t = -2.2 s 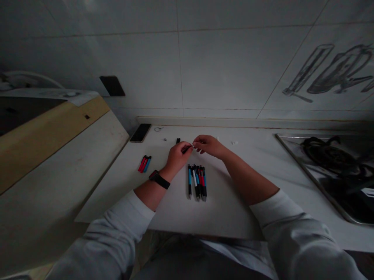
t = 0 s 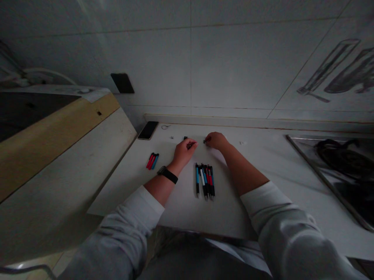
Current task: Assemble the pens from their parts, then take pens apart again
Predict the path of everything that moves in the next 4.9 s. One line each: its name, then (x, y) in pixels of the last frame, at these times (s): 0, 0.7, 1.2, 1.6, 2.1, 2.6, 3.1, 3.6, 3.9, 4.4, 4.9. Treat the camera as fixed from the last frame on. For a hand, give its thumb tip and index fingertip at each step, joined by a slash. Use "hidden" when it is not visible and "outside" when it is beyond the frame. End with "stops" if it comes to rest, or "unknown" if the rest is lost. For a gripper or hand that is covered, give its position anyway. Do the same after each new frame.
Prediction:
black pen grip: (190, 145) (188, 145) (187, 144) (187, 144) (188, 144) (195, 149) (207, 150) stops
left hand: (197, 144)/(197, 144) (195, 143)/(196, 143) (194, 142)/(194, 143) (195, 142)/(194, 143) (195, 143)/(195, 143) (201, 151)/(199, 144) (205, 154)/(206, 149) (202, 149)/(200, 154) (200, 147)/(198, 153) stops
right hand: (208, 144)/(206, 142) (206, 144)/(203, 140) (202, 145)/(199, 139) (201, 143)/(200, 141) (202, 143)/(202, 140) (205, 143)/(204, 145) (211, 149)/(211, 156) (211, 149)/(210, 157) (208, 152)/(208, 156) (209, 151)/(209, 152) (209, 152)/(209, 150)

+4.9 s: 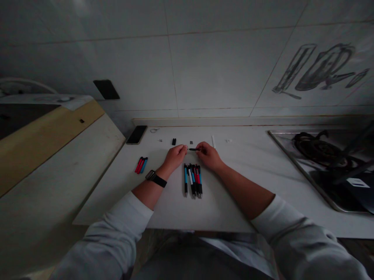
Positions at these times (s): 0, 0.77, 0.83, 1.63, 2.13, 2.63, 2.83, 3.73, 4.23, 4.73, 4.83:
black pen grip: (194, 149) (192, 150) (192, 150) (192, 151) (191, 151) (191, 153) (191, 153) (172, 141) stops
silver pen tip: (188, 149) (163, 138) hidden hidden hidden (162, 140) stops
left hand: (187, 147)/(185, 155) (162, 139)/(164, 140) (163, 140)/(165, 140) unknown
right hand: (197, 152)/(197, 150) (196, 153)/(196, 151) (196, 153)/(196, 151) (195, 153)/(195, 151) (196, 152)/(194, 150) (195, 151)/(195, 154) (195, 150)/(196, 154) (195, 148)/(194, 154) (197, 152)/(197, 155) (202, 167)/(200, 164) (202, 166)/(199, 164)

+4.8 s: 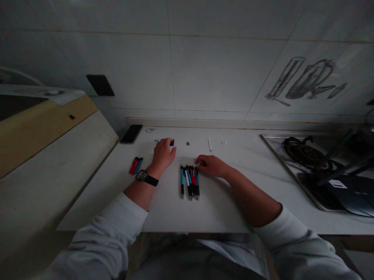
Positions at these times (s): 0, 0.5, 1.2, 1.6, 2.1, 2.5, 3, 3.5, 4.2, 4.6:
blue pen barrel: (198, 180) (199, 180) (200, 180) (206, 182) (205, 181) (204, 171) (203, 167) (202, 152) (184, 148) (189, 151)
left hand: (175, 148)/(174, 143) (173, 150)/(168, 140) (173, 150)/(168, 139) (173, 150)/(168, 139) (173, 150)/(169, 140) (173, 150)/(169, 139) (174, 150)/(170, 139) (192, 157)/(192, 159) (190, 153)/(188, 150) (184, 152)/(184, 150)
right hand: (198, 168)/(196, 166) (199, 169)/(196, 167) (199, 170)/(197, 168) (200, 169)/(200, 167) (201, 168)/(200, 166) (202, 159)/(199, 156) (203, 156)/(200, 153) (206, 145)/(205, 142) (196, 154)/(195, 159) (200, 151)/(197, 157)

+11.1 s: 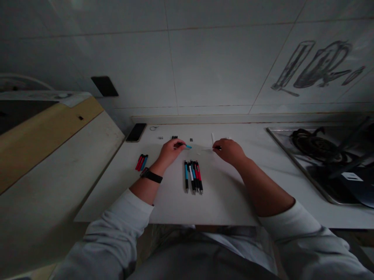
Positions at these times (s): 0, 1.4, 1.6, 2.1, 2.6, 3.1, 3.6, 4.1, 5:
blue pen barrel: (185, 146) (149, 165) (146, 165) stops
black pen grip with white refill: (217, 147) (215, 148) (215, 148) (215, 148) (214, 149) (208, 143) (199, 147) (188, 140) (190, 142)
left hand: (184, 146)/(185, 144) (154, 159)/(153, 156) (153, 159)/(150, 157) (150, 159)/(149, 157) (150, 158)/(148, 155) (177, 146)/(176, 145) (201, 153)/(200, 150) (190, 146)/(188, 144) (191, 148)/(188, 146)
right hand: (214, 149)/(214, 150) (211, 149)/(210, 149) (211, 149)/(210, 149) (211, 149)/(210, 150) (211, 150)/(210, 150) (205, 145)/(205, 146) (200, 143)/(200, 144) (199, 155)/(199, 155) (223, 144)/(222, 143)

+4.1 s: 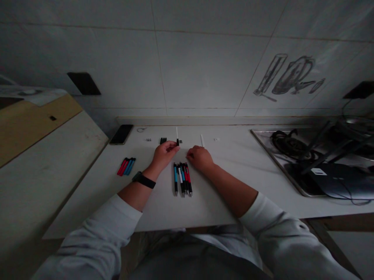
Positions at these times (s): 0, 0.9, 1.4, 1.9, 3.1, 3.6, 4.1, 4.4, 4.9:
right hand: (188, 157)/(188, 157) (212, 145)/(211, 145) (225, 147)/(227, 147) (227, 142)/(226, 140) (222, 140)/(221, 138) (223, 141)/(221, 138) (222, 141)/(221, 139) (223, 141)/(221, 139) (225, 140)/(222, 136)

